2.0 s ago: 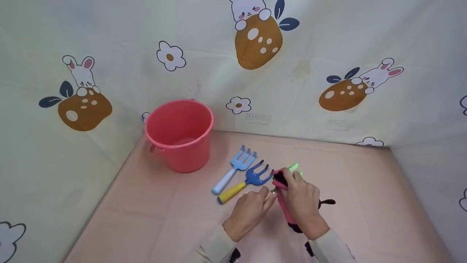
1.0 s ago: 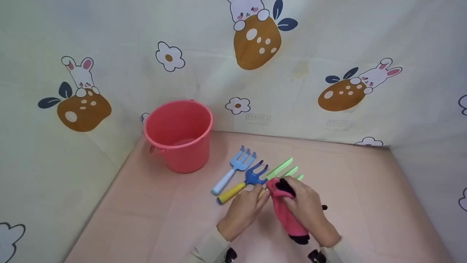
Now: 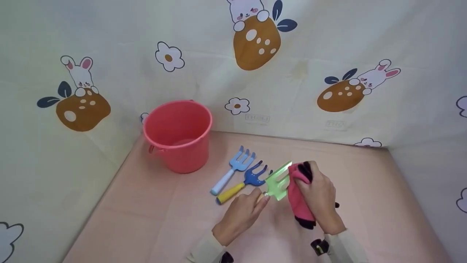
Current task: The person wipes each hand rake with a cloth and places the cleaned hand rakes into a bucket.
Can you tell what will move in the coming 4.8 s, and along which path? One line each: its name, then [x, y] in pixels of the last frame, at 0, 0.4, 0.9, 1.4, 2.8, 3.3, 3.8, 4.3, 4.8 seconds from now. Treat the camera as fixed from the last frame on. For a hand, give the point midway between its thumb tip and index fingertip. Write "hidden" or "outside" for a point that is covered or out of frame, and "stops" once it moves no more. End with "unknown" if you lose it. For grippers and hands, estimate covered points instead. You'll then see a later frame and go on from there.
pink cloth with black trim: [300, 196] [309, 191] [285, 208] [285, 209] [288, 201] [288, 200] [287, 199] [301, 190] [311, 187]
right hand: [297, 172] [308, 169] [279, 186] [277, 190] [287, 179] unknown

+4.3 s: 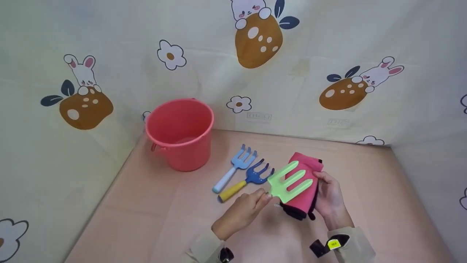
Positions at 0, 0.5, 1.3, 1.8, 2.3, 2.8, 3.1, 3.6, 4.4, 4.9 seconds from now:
green hand rake with wooden handle: [274, 191] [270, 193] [240, 169] [203, 138] [178, 122] [184, 135] [183, 139] [172, 139] stops
pink cloth with black trim: [303, 188] [313, 185] [321, 197] [326, 204] [326, 208] [326, 211] [327, 212] [325, 212] [324, 205] [321, 205]
left hand: [267, 202] [263, 204] [236, 179] [198, 150] [171, 131] [177, 140] [172, 143] [161, 132] [213, 138] [239, 179]
right hand: [308, 171] [320, 169] [327, 183] [329, 188] [329, 191] [329, 194] [330, 195] [329, 195] [329, 192] [325, 192]

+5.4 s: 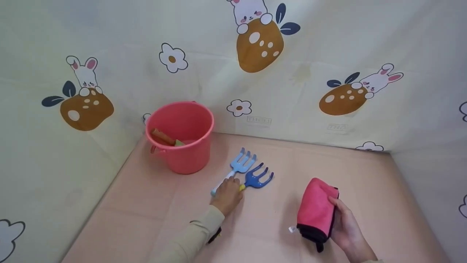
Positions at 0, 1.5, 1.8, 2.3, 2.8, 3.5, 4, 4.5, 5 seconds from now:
dark blue hand rake with yellow handle: [246, 184] [264, 177] [267, 180] [270, 183] [272, 186] [273, 185] [273, 186] [269, 182] [273, 185]
pink cloth with black trim: [317, 211] [300, 205] [294, 206] [287, 207] [287, 208] [296, 203] [305, 200] [294, 209] [294, 207]
left hand: [236, 191] [259, 187] [263, 189] [266, 192] [268, 195] [268, 197] [267, 197] [265, 194] [269, 196]
right hand: [322, 198] [301, 183] [290, 183] [277, 186] [279, 184] [292, 180] [305, 177] [288, 186] [287, 186]

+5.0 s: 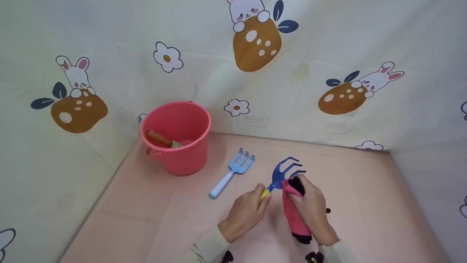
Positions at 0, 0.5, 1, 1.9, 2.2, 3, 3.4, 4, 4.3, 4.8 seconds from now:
pink cloth with black trim: [293, 209] [301, 206] [303, 204] [292, 213] [291, 213] [294, 207] [298, 201] [311, 200] [291, 214] [289, 214]
right hand: [286, 188] [297, 183] [300, 182] [285, 191] [283, 190] [287, 182] [291, 179] [306, 179] [285, 192] [279, 192]

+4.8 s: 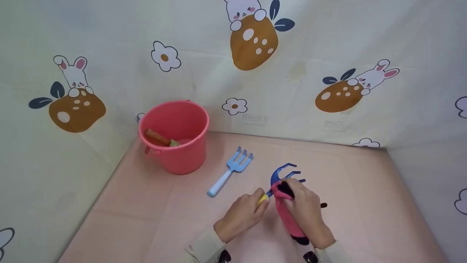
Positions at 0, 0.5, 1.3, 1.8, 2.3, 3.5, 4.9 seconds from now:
dark blue hand rake with yellow handle: [271, 192] [269, 195] [264, 193] [268, 191] [269, 194] [269, 205] [267, 197]
pink cloth with black trim: [287, 211] [290, 206] [310, 197] [290, 213] [286, 211] [291, 205] [286, 212]
left hand: [266, 204] [265, 207] [261, 204] [264, 203] [265, 206] [263, 214] [262, 208]
right hand: [277, 189] [283, 185] [306, 176] [282, 193] [275, 190] [285, 183] [273, 190]

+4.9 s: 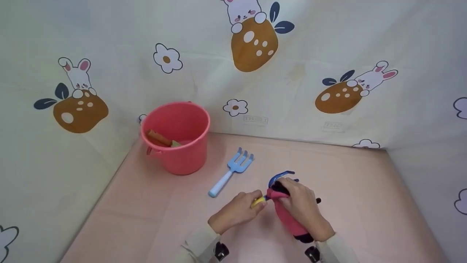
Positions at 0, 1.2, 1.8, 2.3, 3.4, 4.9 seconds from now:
dark blue hand rake with yellow handle: [268, 197] [272, 209] [267, 200] [270, 204] [272, 210] [271, 184]
pink cloth with black trim: [287, 212] [294, 206] [300, 210] [291, 213] [290, 207] [283, 211]
left hand: [263, 208] [266, 220] [262, 211] [266, 214] [267, 221] [267, 196]
right hand: [274, 190] [285, 187] [289, 190] [278, 195] [285, 187] [281, 186]

